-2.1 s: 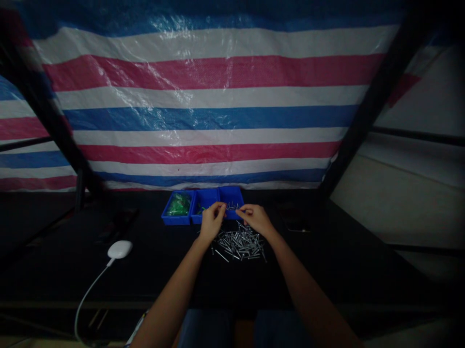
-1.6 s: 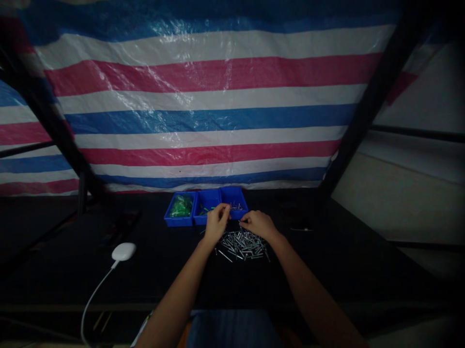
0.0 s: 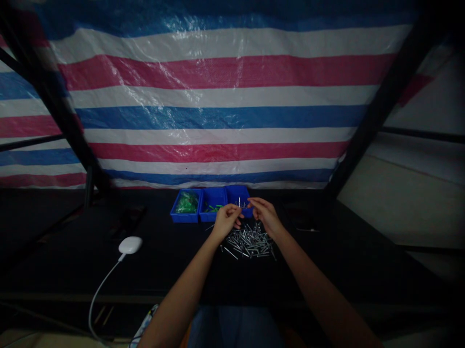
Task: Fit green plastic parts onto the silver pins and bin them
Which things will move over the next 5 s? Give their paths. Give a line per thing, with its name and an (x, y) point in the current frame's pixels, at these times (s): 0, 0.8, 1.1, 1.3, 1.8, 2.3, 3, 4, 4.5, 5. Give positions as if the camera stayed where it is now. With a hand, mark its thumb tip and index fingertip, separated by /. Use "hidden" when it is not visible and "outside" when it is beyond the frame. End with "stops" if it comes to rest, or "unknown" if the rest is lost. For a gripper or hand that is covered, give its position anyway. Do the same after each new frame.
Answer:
silver pin: (240, 202) (244, 207) (241, 206) (240, 208) (238, 207) (238, 207) (242, 204) (245, 202) (256, 197) hidden
left hand: (243, 209)/(242, 211) (246, 214)/(245, 213) (240, 208)/(240, 207) (238, 206)/(239, 204) (238, 205)/(238, 203) (237, 204)/(237, 204) (238, 206)/(237, 207) (244, 212)/(246, 214) (247, 219)/(248, 219) (248, 228)/(250, 224)
right hand: (252, 201)/(248, 201) (248, 205)/(245, 207) (246, 208)/(244, 208) (243, 212)/(242, 210) (240, 215)/(242, 213) (241, 213)/(242, 210) (249, 204)/(248, 202) (246, 206)/(243, 207) (254, 200)/(253, 204) (250, 204)/(251, 208)

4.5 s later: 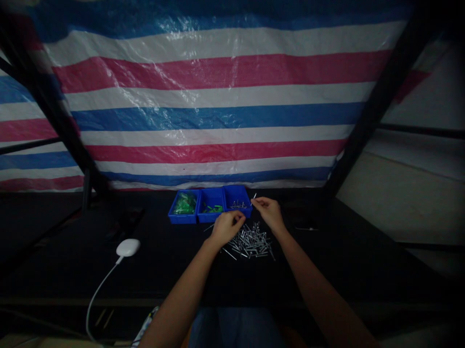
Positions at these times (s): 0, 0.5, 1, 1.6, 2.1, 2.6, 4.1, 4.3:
silver pin: (254, 197) hidden hidden hidden hidden hidden (236, 207) (242, 201)
left hand: (245, 219)/(246, 220) (246, 228)/(248, 224) (245, 228)/(246, 227) (244, 229)/(246, 227) (242, 228)/(242, 227) (243, 216)/(246, 216) (234, 205)/(234, 201) (234, 205)/(233, 201)
right hand: (252, 200)/(251, 204) (248, 204)/(249, 208) (249, 204)/(249, 209) (249, 204)/(249, 209) (249, 204)/(249, 209) (247, 204)/(246, 208) (238, 211)/(238, 217) (243, 205)/(240, 209)

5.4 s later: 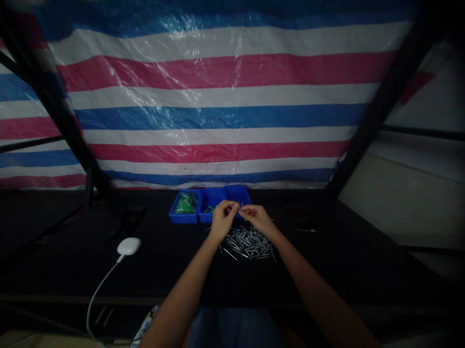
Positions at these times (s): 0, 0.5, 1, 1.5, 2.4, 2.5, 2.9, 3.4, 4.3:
left hand: (238, 205)/(240, 207) (242, 209)/(242, 209) (246, 212)/(247, 213) (244, 210)/(244, 210) (236, 205)/(236, 201) stops
right hand: (239, 213)/(239, 213) (245, 207)/(242, 203) (248, 204)/(243, 200) (250, 203)/(244, 201) (244, 208)/(242, 206) (244, 208)/(242, 207) (241, 213)/(239, 211) stops

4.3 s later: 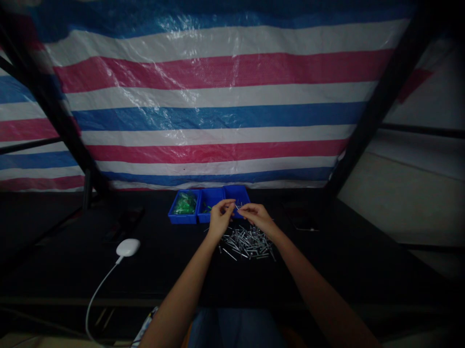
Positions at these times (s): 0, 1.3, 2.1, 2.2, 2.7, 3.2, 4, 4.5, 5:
silver pin: (237, 207) (234, 205) (236, 208) (236, 208) (242, 201) (260, 204) (260, 202) (242, 207) (241, 207)
left hand: (236, 205)/(236, 202) (233, 203)/(235, 203) (235, 205)/(235, 203) (235, 205)/(235, 204) (232, 203)/(230, 199) (232, 203)/(232, 201) (233, 204)/(233, 203) (240, 211)/(241, 208) (241, 215)/(244, 213)
right hand: (239, 212)/(239, 214) (242, 213)/(235, 208) (238, 213)/(238, 213) (238, 213)/(237, 215) (246, 205)/(245, 208) (260, 205)/(260, 205) (262, 205)/(263, 206) (247, 211)/(245, 208) (244, 211)/(243, 207)

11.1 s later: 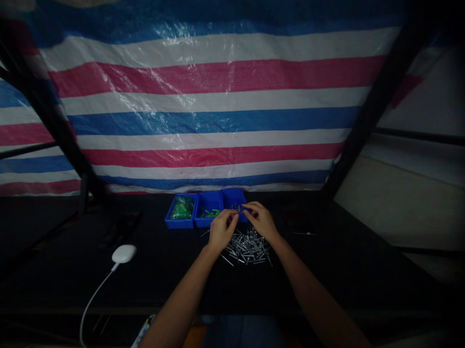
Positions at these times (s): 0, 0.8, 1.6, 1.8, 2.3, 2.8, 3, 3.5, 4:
silver pin: hidden hidden hidden hidden (246, 224) (243, 217) (240, 212) stops
left hand: (238, 217)/(240, 216) (237, 217)/(239, 216) (240, 219)/(242, 221) (240, 220)/(242, 222) (244, 224)/(245, 223) (241, 224)/(244, 222) (242, 221)/(242, 221) (243, 220)/(242, 220) (238, 215)/(238, 212)
right hand: (247, 211)/(243, 207) (258, 230)/(255, 229) (256, 232)/(255, 231) (255, 232)/(256, 232) (248, 228)/(250, 229) (247, 215)/(246, 215) (245, 214)/(242, 206) (243, 212)/(240, 210) (244, 214)/(242, 213)

